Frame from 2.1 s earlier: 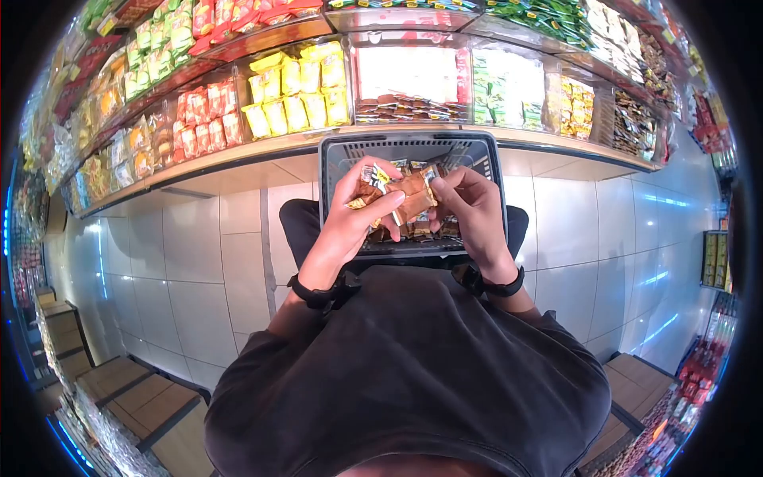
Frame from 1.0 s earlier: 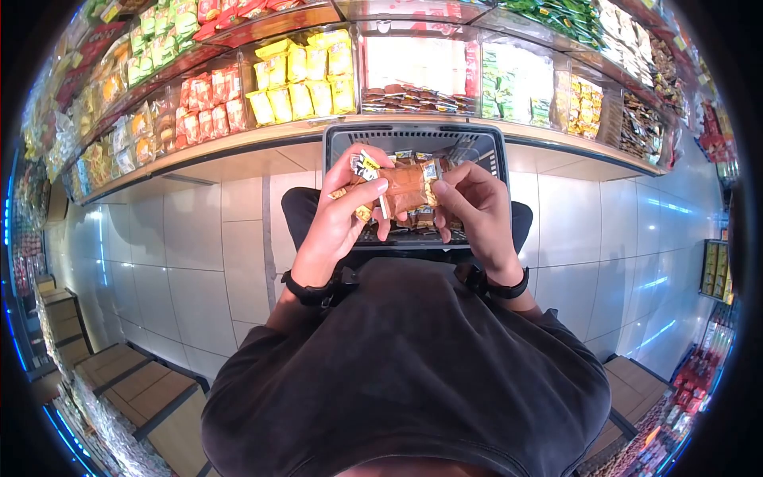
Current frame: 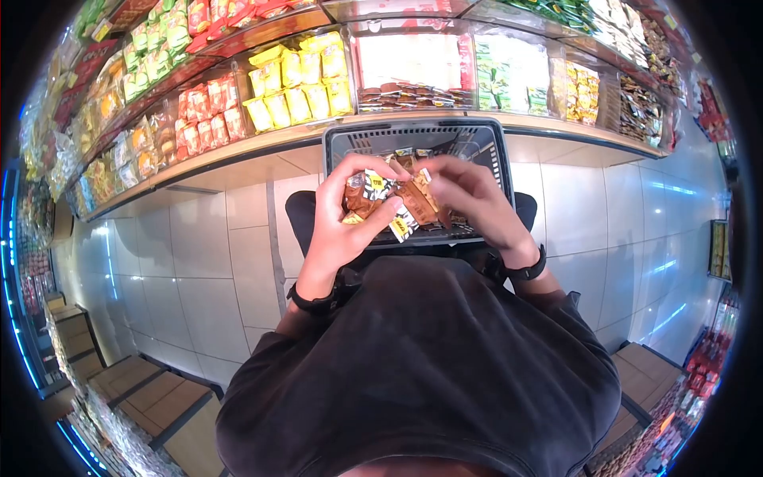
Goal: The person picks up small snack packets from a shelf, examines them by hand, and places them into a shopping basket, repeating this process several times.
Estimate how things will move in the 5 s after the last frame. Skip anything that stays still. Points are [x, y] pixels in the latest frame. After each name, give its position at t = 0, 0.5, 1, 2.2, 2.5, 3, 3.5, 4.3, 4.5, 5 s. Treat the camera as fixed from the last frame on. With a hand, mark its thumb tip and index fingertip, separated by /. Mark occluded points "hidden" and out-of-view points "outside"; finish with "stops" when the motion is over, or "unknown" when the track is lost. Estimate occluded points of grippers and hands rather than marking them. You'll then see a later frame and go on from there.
brown snack packet: [415, 203] [397, 184] [410, 156] [386, 182] [384, 185] [406, 160] [430, 128] [439, 91] [436, 91] hidden
brown snack packet: [365, 191] [346, 160] [364, 157] [345, 199] [340, 195] [386, 185] [367, 183] [365, 185] [369, 185] [389, 192]
brown snack packet: [355, 204] [338, 172] [355, 173] [342, 210] hidden hidden hidden hidden hidden [371, 175]
left hand: [400, 201]/[392, 176] [380, 164]/[364, 143] [397, 161]/[386, 145] [341, 185]/[348, 181] [356, 191]/[352, 189] [401, 188]/[389, 181] [390, 183]/[386, 182] [384, 184]/[384, 184] [386, 187]/[386, 182] [382, 172]/[396, 157]
right hand: [436, 175]/[427, 166] [409, 189]/[410, 192] [424, 204]/[421, 195] [396, 204]/[391, 193] [385, 199]/[383, 184] [405, 166]/[395, 177] [425, 136]/[425, 128] [446, 91]/[442, 89] [444, 91]/[441, 90] [396, 187]/[394, 175]

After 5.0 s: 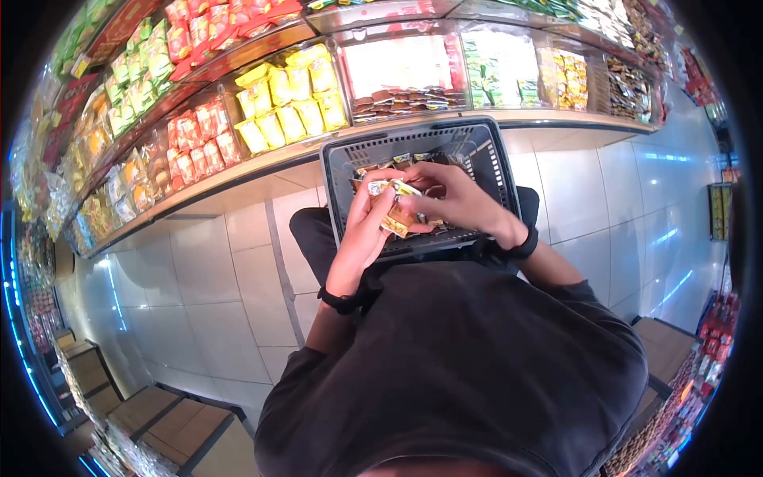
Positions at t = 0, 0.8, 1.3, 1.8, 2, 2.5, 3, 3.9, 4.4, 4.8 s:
brown snack packet: [399, 209] [419, 203] [419, 198] [420, 202] [412, 197] [412, 206] [418, 223] [441, 109] [444, 81] [437, 91]
brown snack packet: [379, 193] [382, 206] [375, 217] [373, 228] [361, 224] [359, 212] [361, 271] [347, 204] stops
left hand: [391, 190]/[403, 173] [412, 201]/[403, 190] [405, 207]/[391, 197] [403, 216]/[389, 212] [391, 212]/[379, 208] [386, 211]/[376, 193] [406, 257]/[383, 256] [373, 194]/[363, 187] [365, 194]/[358, 187] [367, 191]/[362, 186]
right hand: [406, 203]/[402, 190] [424, 184]/[424, 185] [427, 176]/[440, 194] [430, 171]/[432, 188] [434, 178]/[433, 187] [450, 209]/[452, 201] [439, 209]/[446, 203] [441, 110]/[440, 104] [452, 82]/[447, 76] [446, 85]/[442, 83]

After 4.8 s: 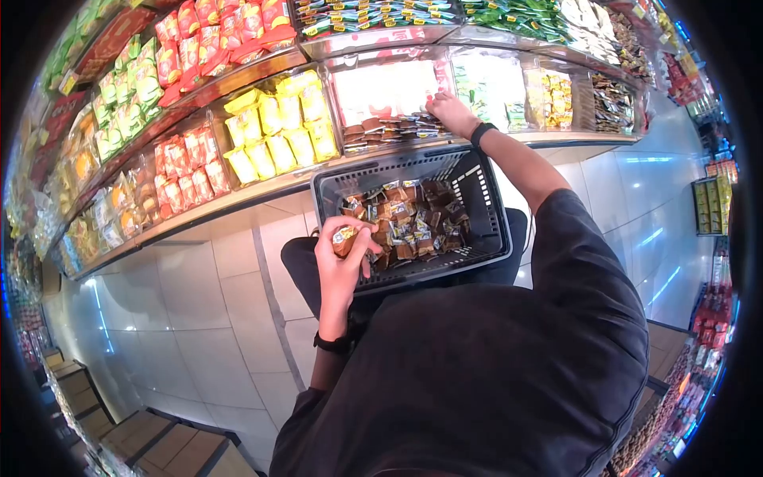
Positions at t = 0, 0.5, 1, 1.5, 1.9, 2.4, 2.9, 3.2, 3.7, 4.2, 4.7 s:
brown snack packet: [345, 241] [353, 242] [355, 242] [349, 248] [352, 253] [356, 251] hidden hidden hidden hidden hidden
brown snack packet: hidden hidden hidden hidden hidden hidden [403, 214] [403, 209] [400, 216] [402, 234] [417, 244]
brown snack packet: hidden hidden hidden hidden hidden hidden [409, 247] [410, 232] [387, 245] [383, 250] [380, 257]
left hand: [365, 230]/[360, 224] [373, 232]/[369, 225] [375, 234]/[368, 226] [347, 228]/[358, 221] [354, 235]/[370, 238] [359, 232]/[370, 229] [404, 219]/[399, 210] [387, 211]/[389, 207] [386, 216]/[388, 205] [383, 220]/[380, 207] [367, 219]/[376, 211]
right hand: [436, 112]/[431, 110] [439, 122]/[423, 117] [437, 123]/[413, 115] [429, 190]/[427, 184] [410, 243]/[410, 216] [420, 230]/[413, 216] [401, 234]/[390, 215] [408, 207]/[404, 204] [428, 212]/[420, 205] [421, 224]/[411, 212] [444, 250]/[443, 243]

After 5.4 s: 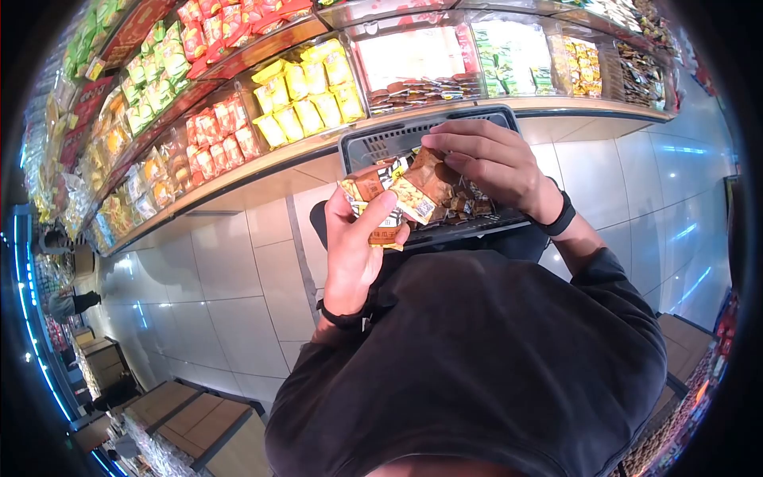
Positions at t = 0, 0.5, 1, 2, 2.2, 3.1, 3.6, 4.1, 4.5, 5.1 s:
brown snack packet: [381, 231] [359, 213] [354, 214] [394, 211] [390, 210] [378, 213] [382, 207] [361, 208] [363, 205] [358, 194]
brown snack packet: [423, 185] [405, 103] [377, 87] hidden hidden hidden hidden hidden hidden hidden
brown snack packet: [371, 186] [349, 182] [341, 187] [388, 174] [413, 164] [435, 188] [409, 105] [392, 82] [394, 80] [386, 89]
brown snack packet: [386, 216] [361, 200] [355, 201] [398, 199] [392, 196] [380, 198] [375, 186] [349, 192] [350, 186] [363, 203]
left hand: [384, 194]/[382, 167] [349, 179]/[353, 171] [345, 186]/[349, 180] [391, 173]/[398, 167] [386, 170]/[394, 167] [420, 216]/[401, 181] [385, 180]/[385, 170] [361, 184]/[357, 176] [364, 180]/[358, 171] [360, 176]/[362, 170]
right hand: [456, 166]/[458, 158] [425, 100]/[432, 96] [379, 86]/[376, 84] [413, 177]/[414, 173] [442, 163]/[442, 158] [451, 169]/[457, 165] [427, 98]/[426, 92] [396, 77]/[391, 75] [398, 76]/[390, 74] [390, 83]/[381, 75]

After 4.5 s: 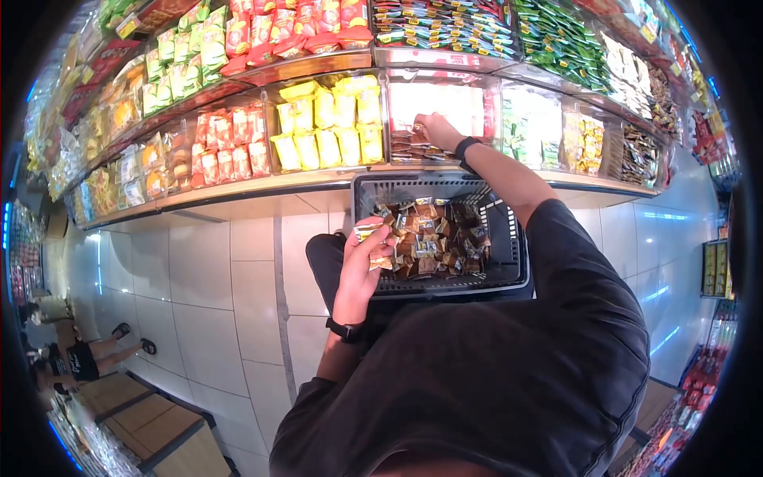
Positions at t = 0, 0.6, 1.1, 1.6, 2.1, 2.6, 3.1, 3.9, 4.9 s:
brown snack packet: [378, 254] [377, 244] [394, 227] [401, 228] [411, 233] [404, 243] [417, 234] [417, 253] [387, 241]
brown snack packet: [368, 234] [380, 253] [418, 246] [435, 240] [443, 259] [453, 261] [453, 272] [447, 240] [432, 133]
left hand: [384, 231]/[379, 220] [383, 228]/[384, 221] [414, 216]/[414, 210] [418, 216]/[411, 207] [412, 223]/[426, 216] [438, 243]/[421, 215] [450, 241]/[440, 216] [445, 262]/[433, 240] [404, 233]/[404, 228]
right hand: [424, 128]/[416, 124] [415, 133]/[408, 124] [419, 263]/[420, 248] [444, 246]/[444, 249] [468, 251]/[478, 252] [478, 279]/[485, 284] [467, 304]/[466, 303] [444, 254]/[444, 235] [437, 132]/[435, 129]

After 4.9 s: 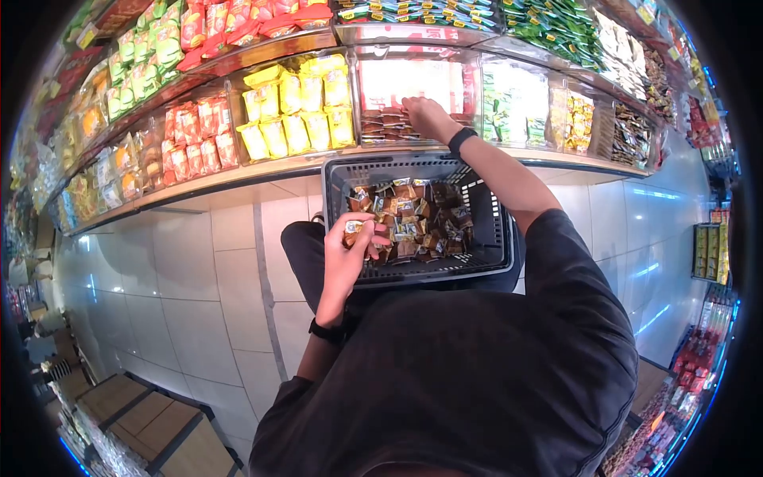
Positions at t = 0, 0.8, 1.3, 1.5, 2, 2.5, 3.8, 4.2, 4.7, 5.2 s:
brown snack packet: [355, 233] [406, 239] [411, 248] [416, 251] [419, 245] [423, 264] [415, 227] [410, 235] [432, 173] [428, 110]
left hand: [372, 224]/[373, 218] [420, 241]/[412, 215] [387, 235]/[413, 245] [391, 238]/[420, 240] [386, 232]/[412, 222] [419, 278]/[418, 238] [405, 220]/[400, 202] [400, 221]/[405, 190] [416, 205]/[430, 210] [378, 212]/[390, 210]
right hand: [412, 110]/[409, 107] [431, 221]/[432, 235] [434, 245]/[429, 248] [442, 241]/[438, 245] [448, 244]/[453, 240] [450, 249]/[457, 252] [438, 248]/[442, 241] [437, 252]/[444, 240] [441, 175]/[443, 166] [435, 111]/[429, 108]

